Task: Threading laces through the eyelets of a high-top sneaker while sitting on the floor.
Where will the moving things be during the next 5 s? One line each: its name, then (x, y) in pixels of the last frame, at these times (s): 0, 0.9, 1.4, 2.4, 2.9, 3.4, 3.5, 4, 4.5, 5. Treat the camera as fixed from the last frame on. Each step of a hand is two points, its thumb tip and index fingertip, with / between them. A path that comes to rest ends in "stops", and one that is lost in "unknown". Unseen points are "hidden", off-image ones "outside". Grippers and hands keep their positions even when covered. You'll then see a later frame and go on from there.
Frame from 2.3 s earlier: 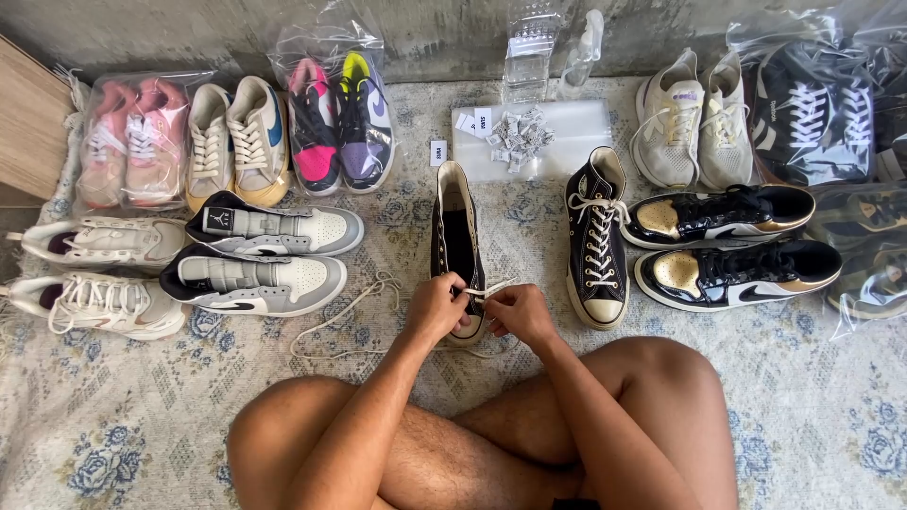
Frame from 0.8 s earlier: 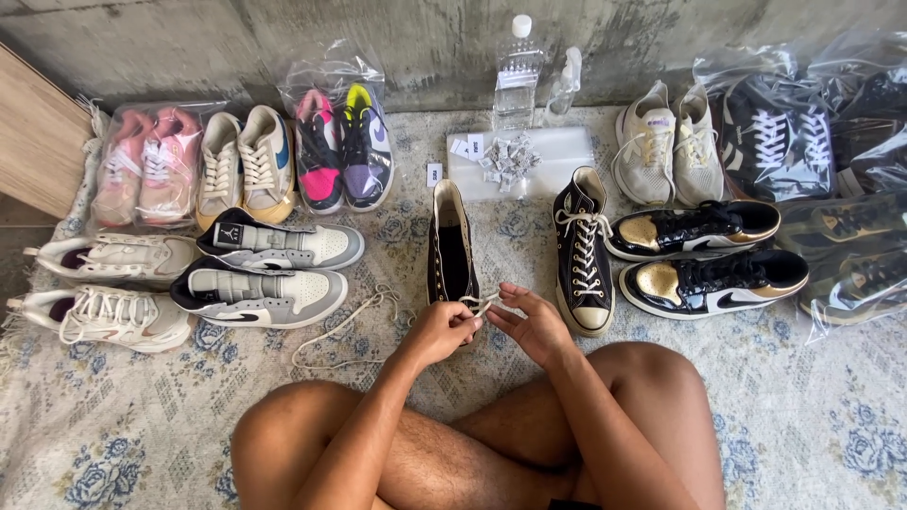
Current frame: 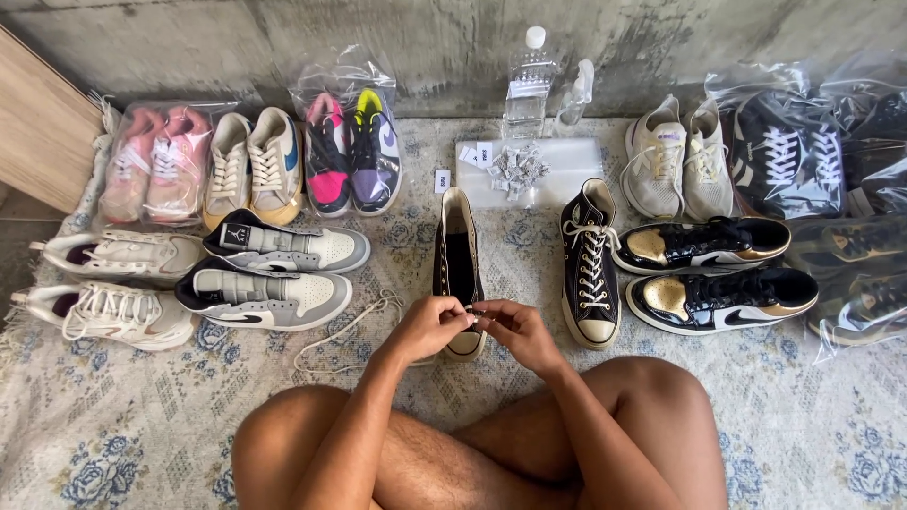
white shoelace: (472, 313) (464, 304) (473, 313) (477, 307) (471, 291) (456, 282) (455, 283) (482, 306) (483, 312) (483, 304)
left hand: (466, 323)/(466, 327) (402, 289)/(406, 300) (435, 311)/(439, 317) (434, 306)/(439, 313) (386, 282)/(393, 290) (320, 251)/(328, 253) (313, 248)/(321, 251) (480, 330)/(480, 331) (463, 314)/(465, 319) (420, 293)/(425, 301)
right hand: (484, 324)/(480, 307) (510, 321)/(509, 304) (510, 309)/(505, 295) (513, 312)/(510, 310) (539, 301)/(542, 304) (549, 313)/(544, 313) (548, 314)/(542, 314) (499, 305)/(481, 291) (502, 314)/(498, 320) (530, 302)/(531, 307)

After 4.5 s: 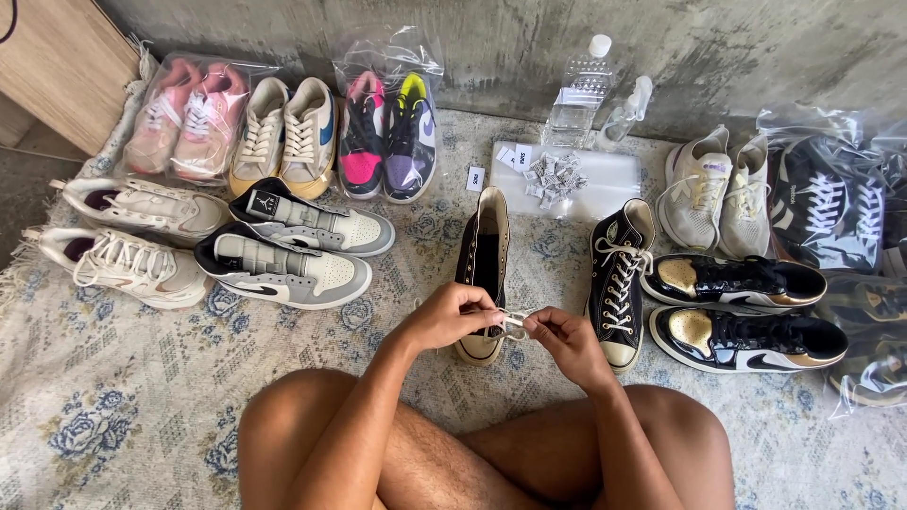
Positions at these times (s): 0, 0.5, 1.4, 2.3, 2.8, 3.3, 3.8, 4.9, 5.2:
left hand: (495, 319)/(496, 324) (454, 293)/(458, 301) (444, 282)/(447, 289) (495, 338)/(496, 337) (477, 324)/(482, 328) (445, 302)/(450, 306) (423, 294)/(427, 297) (480, 328)/(483, 333) (486, 323)/(491, 309)
right hand: (530, 324)/(524, 330) (555, 316)/(554, 320) (557, 301)/(566, 300) (507, 327)/(496, 344) (518, 322)/(517, 324) (572, 303)/(571, 303) (596, 301)/(595, 305) (498, 337)/(496, 335) (512, 325)/(503, 330)

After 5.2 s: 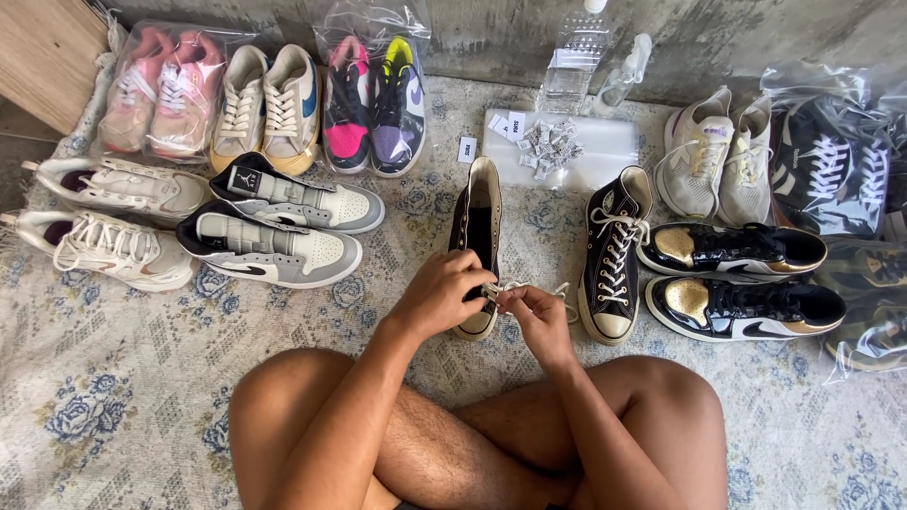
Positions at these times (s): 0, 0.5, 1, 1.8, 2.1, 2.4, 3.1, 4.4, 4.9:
white shoelace: (500, 292) (511, 289) (495, 290) (495, 294) (488, 294) (480, 296) (465, 289) (497, 306) (488, 297)
left hand: (481, 298)/(486, 283) (498, 290)/(497, 294) (451, 258)/(456, 252) (459, 269)/(467, 263) (421, 240)/(427, 231) (340, 207)/(329, 198) (188, 237)/(176, 231) (459, 320)/(468, 320) (421, 284)/(430, 281)
right hand: (507, 299)/(498, 305) (510, 297)/(504, 306) (507, 306)/(503, 316) (501, 310)/(500, 318) (500, 309)/(496, 318) (500, 307)/(494, 317) (517, 298)/(514, 304) (491, 321)/(491, 328) (498, 310)/(497, 317)

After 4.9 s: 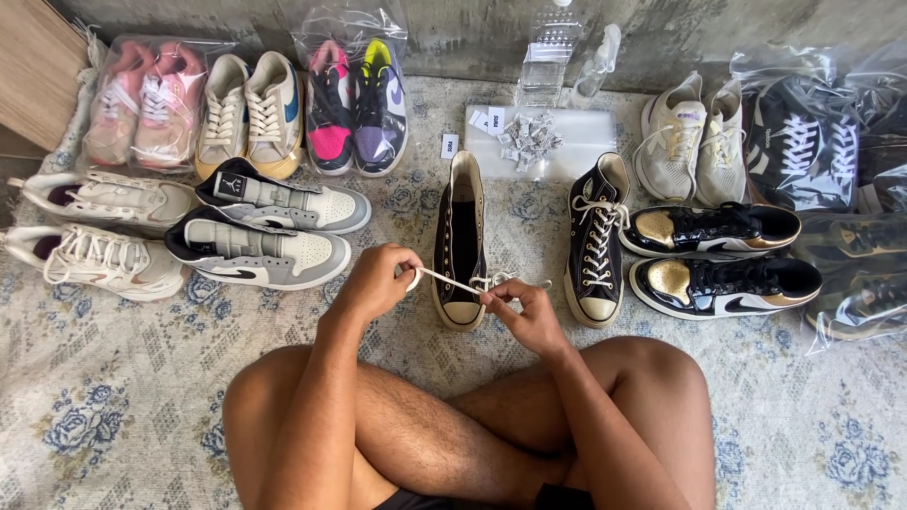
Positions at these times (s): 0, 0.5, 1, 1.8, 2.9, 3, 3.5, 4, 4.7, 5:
white shoelace: (475, 286) (473, 275) (472, 268) (483, 289) (487, 275) (486, 275) (476, 288) (485, 295) (442, 309) (438, 320)
left hand: (409, 277)/(417, 274) (380, 251)/(390, 245) (328, 218)/(331, 205) (404, 269)/(420, 259) (384, 219)/(384, 210) (375, 220)/(377, 209) (371, 220)/(370, 207) (422, 278)/(432, 267) (434, 310)/(442, 308) (429, 322)/(433, 326)
right hand: (485, 299)/(485, 306) (501, 287)/(500, 295) (505, 281)/(506, 291) (535, 306)/(536, 313) (525, 282)/(527, 283) (516, 286)/(520, 293) (513, 315)/(522, 324) (540, 340)/(545, 342) (477, 313)/(465, 288) (476, 316)/(466, 290)

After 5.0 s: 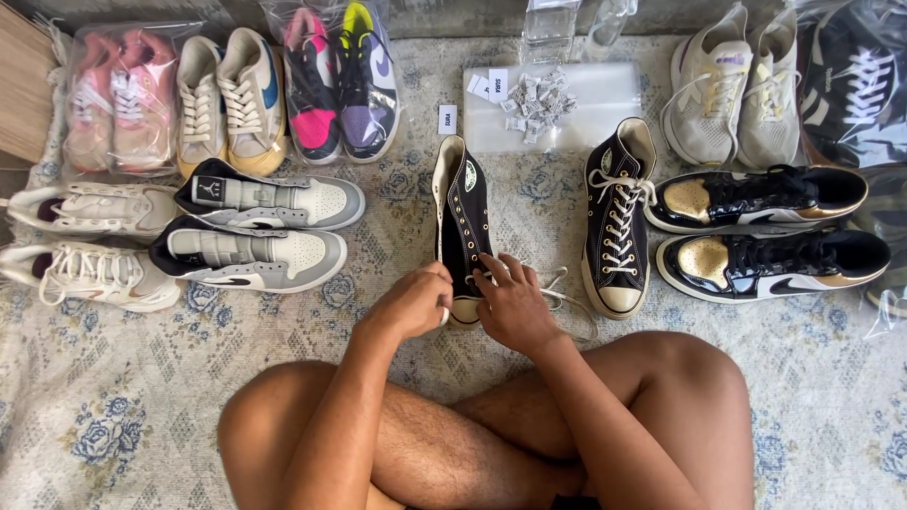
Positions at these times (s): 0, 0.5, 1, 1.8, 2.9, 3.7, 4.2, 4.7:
black high-top canvas sneaker: (462, 231) (474, 224) (475, 207) (483, 184) (487, 179) (476, 177) (475, 176) (466, 189)
white shoelace: (446, 312) (445, 299) (439, 293) (459, 255) (471, 275) (460, 270) stops
left hand: (437, 314)/(441, 318) (437, 292)/(446, 285) (438, 290)/(441, 284) (456, 251)/(461, 243) (458, 265)/(468, 256) (457, 259)/(453, 252) (468, 246)/(449, 257) (444, 260)/(439, 266)
right hand: (488, 304)/(477, 274) (485, 283)/(476, 277) (449, 267)/(463, 275) (476, 254)/(477, 264) (474, 250)/(475, 261) (468, 273)/(459, 257) (461, 268)/(456, 265) (468, 259)/(463, 264)

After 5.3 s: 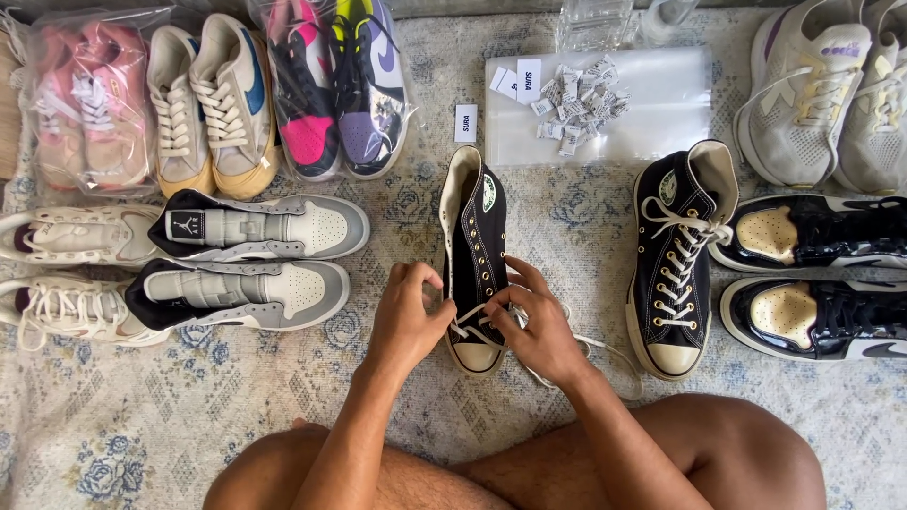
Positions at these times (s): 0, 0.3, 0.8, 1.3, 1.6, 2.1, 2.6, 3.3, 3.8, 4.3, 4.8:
white shoelace: (472, 317) (482, 316) (480, 312) (474, 313) (480, 312) (477, 317) (477, 321) (480, 317) (494, 310) (506, 306) (491, 311)
left hand: (445, 305)/(436, 289) (461, 349)/(466, 332) (462, 356)/(457, 369) (429, 347)/(416, 358) (445, 337)/(438, 338) (453, 329)/(454, 318) (453, 333)/(454, 320) (455, 317)/(443, 327) (454, 321)/(438, 329) (453, 328)/(438, 336) (437, 281)/(432, 273)
right hand: (492, 312)/(487, 314) (493, 308)/(490, 310) (499, 303)/(495, 306) (507, 301)/(503, 305) (509, 308)/(506, 310) (489, 322)/(489, 309) (492, 323)/(485, 311) (498, 322)/(494, 305) (529, 321)/(531, 311) (529, 382)/(527, 376) (522, 394)/(521, 390)

